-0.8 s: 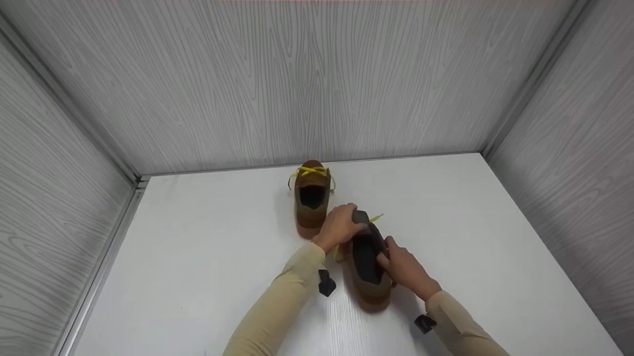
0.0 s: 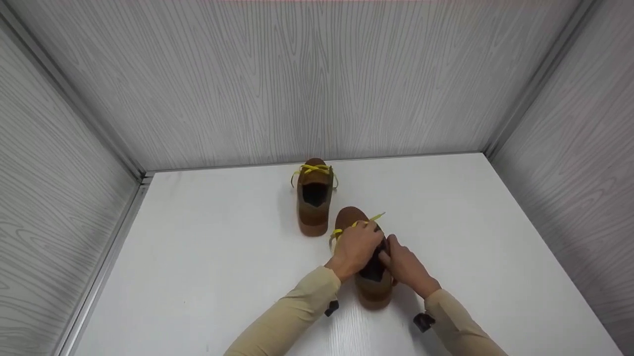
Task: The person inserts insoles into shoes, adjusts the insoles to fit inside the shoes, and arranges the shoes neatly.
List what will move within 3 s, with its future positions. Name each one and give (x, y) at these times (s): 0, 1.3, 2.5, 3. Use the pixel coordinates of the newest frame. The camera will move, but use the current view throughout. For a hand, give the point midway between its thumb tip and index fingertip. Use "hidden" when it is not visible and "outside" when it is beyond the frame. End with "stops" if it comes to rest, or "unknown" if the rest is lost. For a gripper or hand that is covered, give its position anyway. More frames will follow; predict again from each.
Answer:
brown shoe with yellow laces: (367, 259) (366, 258) (365, 231) (360, 192)
black insole: (372, 265) (375, 267) (369, 240) (364, 199)
left hand: (371, 232) (371, 240) (350, 237) (343, 195)
right hand: (376, 246) (376, 246) (380, 238) (373, 201)

